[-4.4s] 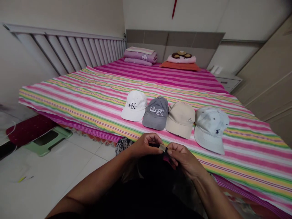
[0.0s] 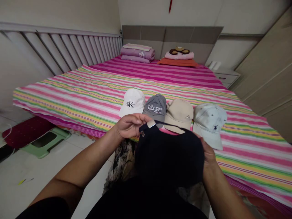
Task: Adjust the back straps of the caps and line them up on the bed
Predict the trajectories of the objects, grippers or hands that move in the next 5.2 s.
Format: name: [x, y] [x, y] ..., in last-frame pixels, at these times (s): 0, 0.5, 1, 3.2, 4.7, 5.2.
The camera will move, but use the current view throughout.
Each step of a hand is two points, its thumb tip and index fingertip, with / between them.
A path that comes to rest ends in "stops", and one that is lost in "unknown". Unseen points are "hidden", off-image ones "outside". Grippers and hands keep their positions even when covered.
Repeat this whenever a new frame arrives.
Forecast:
navy baseball cap: [169, 155] [158, 136] [163, 144] hidden [109, 102] [111, 102]
right hand: [200, 140]/[189, 136] [183, 121]/[175, 121] [186, 127]/[177, 126] [178, 137]/[172, 137] [162, 131]/[161, 132] [164, 134]/[163, 136]

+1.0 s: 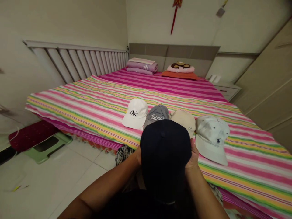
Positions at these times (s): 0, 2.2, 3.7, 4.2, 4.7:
navy baseball cap: [165, 155] hidden [114, 110] stops
right hand: [188, 138]/[179, 137] [180, 149]/[174, 148] [164, 141]/[163, 143] [166, 144]/[165, 146] [166, 147]/[167, 149]

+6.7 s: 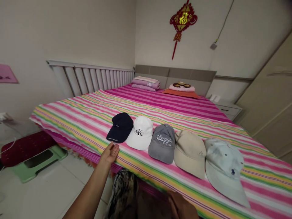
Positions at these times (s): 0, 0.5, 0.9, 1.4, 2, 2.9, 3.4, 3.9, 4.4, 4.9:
navy baseball cap: [120, 127] [127, 128] [170, 171] [182, 198] outside outside outside [161, 200] [108, 166] [100, 155]
white CK cap: [140, 133] [140, 133] [140, 133] [140, 133] [140, 133] [140, 133] [140, 133] [140, 133] [140, 133] [142, 123]
left hand: [113, 143]/[114, 144] [120, 148]/[119, 142] [142, 189]/[149, 182] [165, 159]/[171, 162] [184, 200]/[192, 184] [190, 204]/[188, 184] [161, 165]/[163, 161] [143, 185]/[154, 177] [96, 168]/[98, 162] [97, 153]/[101, 150]
right hand: [171, 199]/[165, 192] [166, 195]/[162, 196] [196, 165]/[193, 160] [201, 200]/[193, 186] [226, 205]/[194, 195] [194, 200]/[195, 207] [209, 180]/[197, 180] [171, 173]/[171, 167] [146, 147]/[145, 150] [147, 131]/[148, 132]

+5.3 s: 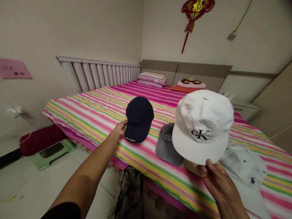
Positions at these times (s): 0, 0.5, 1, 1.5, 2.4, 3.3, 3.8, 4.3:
navy baseball cap: [139, 119] [141, 130] [140, 132] [140, 132] [140, 132] [140, 132] [140, 132] hidden
white CK cap: [202, 127] [197, 159] [183, 203] outside outside [174, 215] [143, 117] [137, 131]
left hand: [130, 121]/[133, 122] [135, 123]/[135, 123] [172, 159]/[176, 154] [188, 185]/[187, 177] [174, 168]/[171, 167] [145, 191]/[151, 187] [130, 119]/[132, 114] [130, 123]/[130, 125]
right hand: [206, 160]/[208, 157] [213, 197]/[214, 204] outside/[193, 197] [204, 188]/[206, 201] [226, 182]/[227, 190] [191, 179]/[193, 175] [185, 166]/[181, 164] [177, 177]/[177, 180]

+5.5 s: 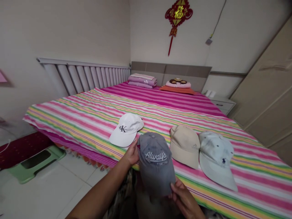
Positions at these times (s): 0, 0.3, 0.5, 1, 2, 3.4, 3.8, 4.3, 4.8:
gray Always cap: [156, 163] [162, 180] [169, 198] [167, 203] [166, 206] [160, 201] [160, 202] [162, 203] [164, 202]
left hand: [139, 138]/[147, 141] [154, 159]/[160, 154] [160, 181]/[165, 178] [168, 171]/[166, 170] [170, 172]/[172, 173] [166, 170]/[163, 172] [167, 174]/[167, 176] [166, 174]/[167, 178] [170, 173]/[168, 176]
right hand: [169, 183]/[166, 177] [181, 186]/[173, 168] [183, 165]/[171, 161] [176, 174]/[170, 168] [178, 171]/[174, 175] [172, 182]/[174, 190] [173, 174]/[168, 175] [173, 174]/[173, 183] [174, 172]/[174, 178]

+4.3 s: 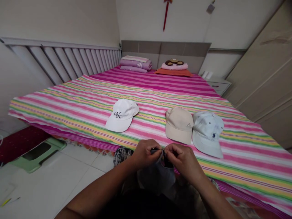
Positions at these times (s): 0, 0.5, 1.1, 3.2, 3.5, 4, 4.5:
gray Always cap: [156, 173] [158, 172] [157, 173] [153, 137] [148, 146] [151, 152] [123, 79]
left hand: [160, 151]/[162, 154] [164, 149]/[163, 152] [162, 149]/[159, 151] [142, 107]/[141, 108] [136, 141]/[132, 139] [137, 157]/[137, 156] [106, 88]/[108, 86]
right hand: [166, 150]/[167, 157] [167, 149]/[168, 153] [166, 155]/[162, 154] [173, 113]/[170, 117] [162, 144]/[166, 139] [166, 144]/[167, 140] [170, 146]/[171, 145]

